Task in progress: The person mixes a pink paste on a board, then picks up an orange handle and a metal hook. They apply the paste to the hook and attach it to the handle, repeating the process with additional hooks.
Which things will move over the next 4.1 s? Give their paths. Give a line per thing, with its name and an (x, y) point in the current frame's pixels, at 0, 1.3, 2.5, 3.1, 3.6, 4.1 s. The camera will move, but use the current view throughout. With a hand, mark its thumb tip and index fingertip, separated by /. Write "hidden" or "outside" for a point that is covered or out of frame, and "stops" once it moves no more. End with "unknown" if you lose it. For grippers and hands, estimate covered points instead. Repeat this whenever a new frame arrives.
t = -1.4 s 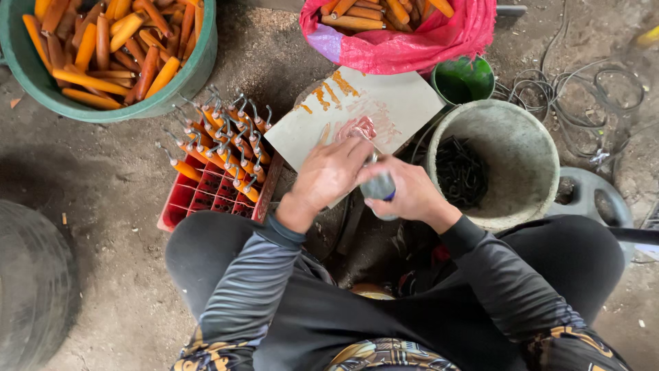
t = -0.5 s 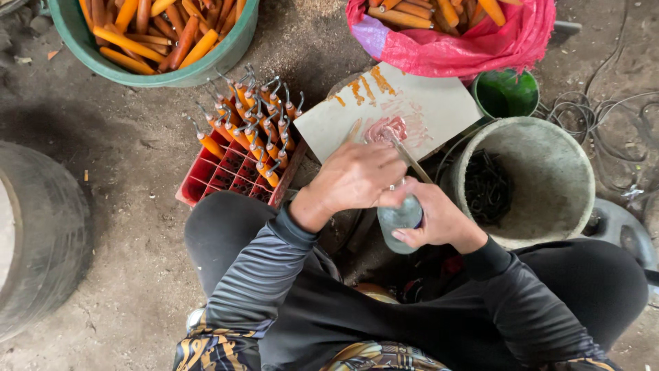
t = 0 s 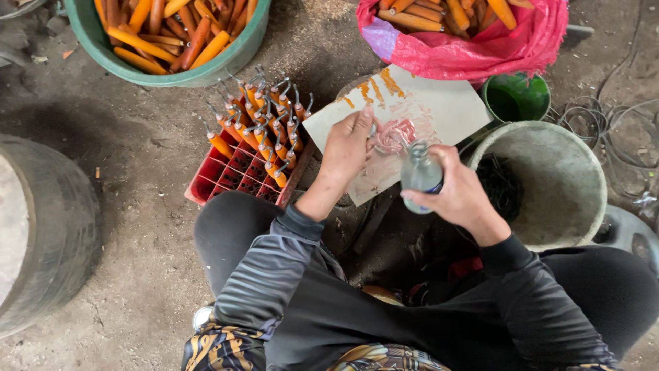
small clear bottle with blue label: (420, 179) (420, 138) (426, 143) (410, 185) (410, 225) (405, 243)
left hand: (368, 111)/(381, 133) (379, 205)/(381, 200) (374, 172)/(372, 166) (414, 163)/(407, 143) (420, 198)/(425, 174) (374, 174)/(356, 152)
right hand: (404, 196)/(429, 148) (410, 153)/(428, 122) (413, 149)/(438, 120) (399, 191)/(417, 155) (398, 207)/(422, 183) (396, 250)/(406, 222)

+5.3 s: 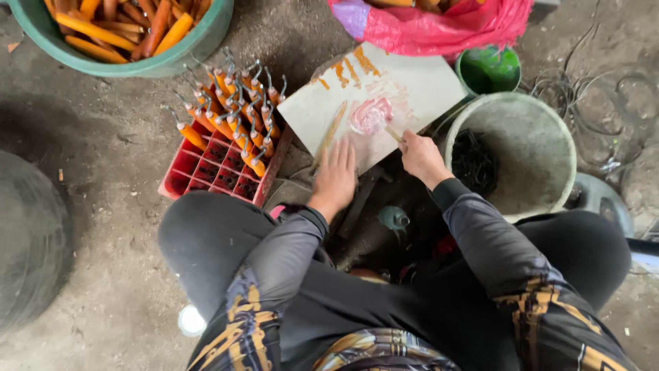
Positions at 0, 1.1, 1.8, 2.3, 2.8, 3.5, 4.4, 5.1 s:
flat wooden mixing stick: (392, 133) (378, 131) (382, 112) (401, 124) (397, 118) (389, 138) (390, 137) (410, 114)
thin wooden mixing stick: (331, 134) (331, 134) (331, 134) (331, 134) (331, 134) (366, 126) (353, 123) (357, 126)
left hand: (356, 172)/(349, 144) (390, 229)/(389, 230) (399, 229)/(394, 232) (403, 230)/(389, 231) (322, 163)/(314, 172) (338, 145)/(337, 143) stops
right hand: (401, 141)/(405, 140) (394, 149)/(385, 136) (401, 134)/(394, 125) (402, 135)/(405, 127) (397, 142)/(390, 132) (398, 158)/(392, 150) (405, 154)/(393, 141) (417, 141)/(406, 124)

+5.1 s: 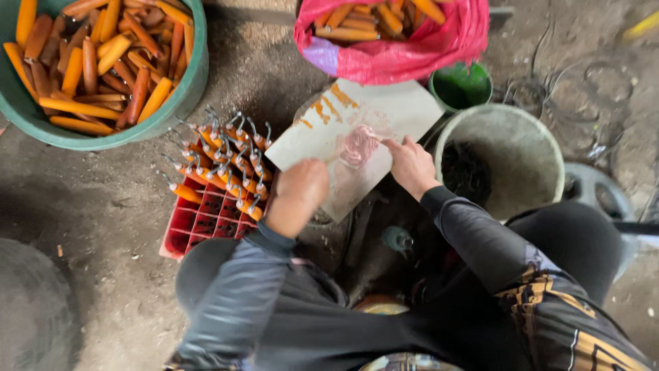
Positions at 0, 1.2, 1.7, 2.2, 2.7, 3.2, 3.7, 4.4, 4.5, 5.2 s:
flat wooden mixing stick: (383, 141) (377, 159) (376, 173) (375, 167) (369, 153) (364, 163) (374, 165) (362, 173) (368, 168) (365, 178)
thin wooden mixing stick: (334, 158) (326, 149) (353, 164) (352, 161) (341, 147) (339, 143) (343, 145) (345, 146) (345, 145) (344, 151)
left hand: (317, 176)/(317, 177) (310, 165)/(311, 166) (338, 180)/(332, 183) (336, 177)/(330, 179) (328, 167)/(323, 167) (325, 168)/(321, 165) (327, 168)/(323, 166) (328, 166)/(324, 164) (328, 166)/(324, 164) (336, 165)/(324, 164)
right hand: (395, 159)/(381, 144) (393, 174)/(381, 164) (381, 177)/(379, 182) (382, 175)/(383, 181) (382, 170)/(376, 163) (385, 174)/(376, 160) (394, 178)/(385, 170) (382, 179)/(374, 170) (382, 181)/(375, 174) (387, 187)/(378, 178)

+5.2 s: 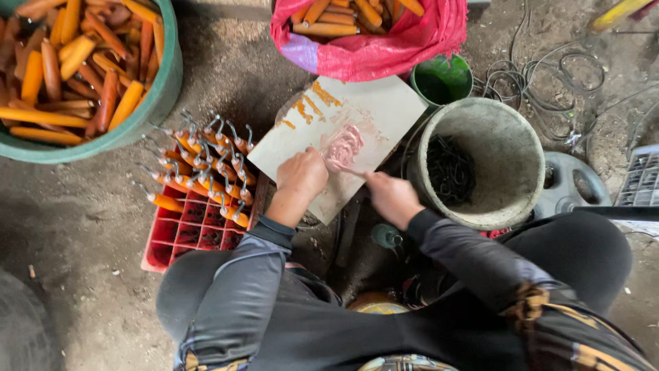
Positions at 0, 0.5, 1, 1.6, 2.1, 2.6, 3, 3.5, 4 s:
flat wooden mixing stick: (354, 172) (375, 149) (378, 160) (371, 156) (367, 135) (360, 147) (377, 142) (366, 162) (374, 155)
thin wooden mixing stick: (332, 145) (338, 138) (340, 138) (338, 138) (338, 131) (339, 131) (341, 129) (340, 126) (337, 124)
left hand: (323, 161)/(311, 160) (319, 167)/(313, 159) (320, 164)/(315, 158) (321, 156)/(316, 146) stops
right hand: (376, 181)/(367, 172) (391, 170)/(386, 163) (396, 178)/(396, 173) (384, 171)/(380, 164) (383, 162)/(376, 150) (376, 169)/(370, 158) (388, 169)/(387, 164) (381, 176)/(381, 173) (386, 176)/(384, 170)

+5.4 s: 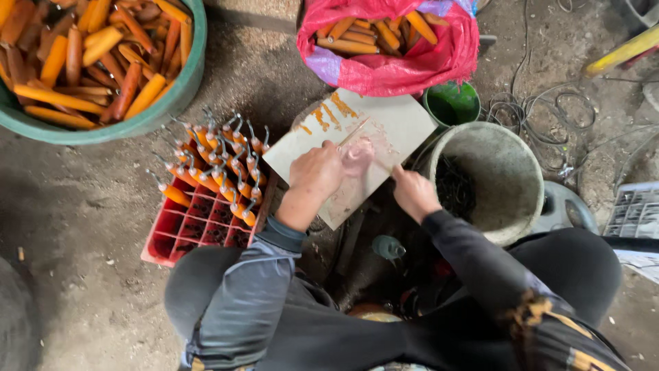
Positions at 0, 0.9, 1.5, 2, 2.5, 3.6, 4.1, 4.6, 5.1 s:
flat wooden mixing stick: (383, 167) (372, 144) (383, 164) (373, 150) (358, 169) (359, 181) (351, 173) (340, 173) (337, 175)
thin wooden mixing stick: (353, 132) (356, 134) (359, 137) (359, 134) (355, 143) (371, 160) (398, 158) (372, 170) (362, 165)
left hand: (336, 155)/(326, 154) (336, 162)/(329, 156) (339, 163)/(330, 156) (341, 163)/(330, 157) (334, 166)/(327, 157) (361, 187)/(363, 187) (350, 203)/(351, 187) (332, 193)/(327, 194) (325, 192)/(323, 193)
right hand: (389, 182)/(385, 174) (389, 173)/(382, 163) (389, 176)/(388, 173) (382, 179)/(378, 172) (374, 181)/(368, 169) (367, 179)/(355, 188) (387, 171)/(378, 171) (380, 192)/(376, 181) (376, 189)/(371, 180)

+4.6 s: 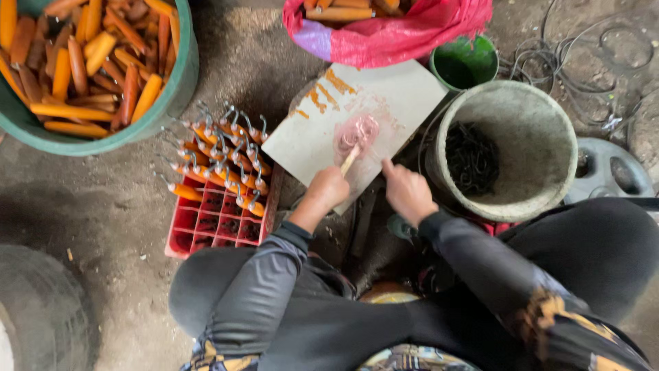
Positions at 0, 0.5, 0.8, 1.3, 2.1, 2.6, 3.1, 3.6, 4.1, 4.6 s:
thin wooden mixing stick: (379, 156) (368, 152) (370, 152) (354, 162) (369, 154) (364, 159) (366, 156) (367, 158) (354, 170) (366, 156)
left hand: (343, 182)/(339, 183) (335, 182)/(334, 183) (333, 183)/(332, 182) (333, 180)/(331, 179) (329, 175)/(327, 175) (328, 176)/(326, 177) (330, 179)/(326, 178) (322, 176)/(323, 179) (326, 178)/(323, 176) (329, 178)/(325, 178)
right hand: (390, 177)/(384, 166) (384, 176)/(379, 166) (388, 181)/(383, 171) (381, 180)/(376, 167) (382, 180)/(379, 174) (382, 181)/(378, 173) (383, 183)/(377, 171) (383, 182)/(381, 175) (380, 187)/(374, 178) (382, 182)/(378, 171)

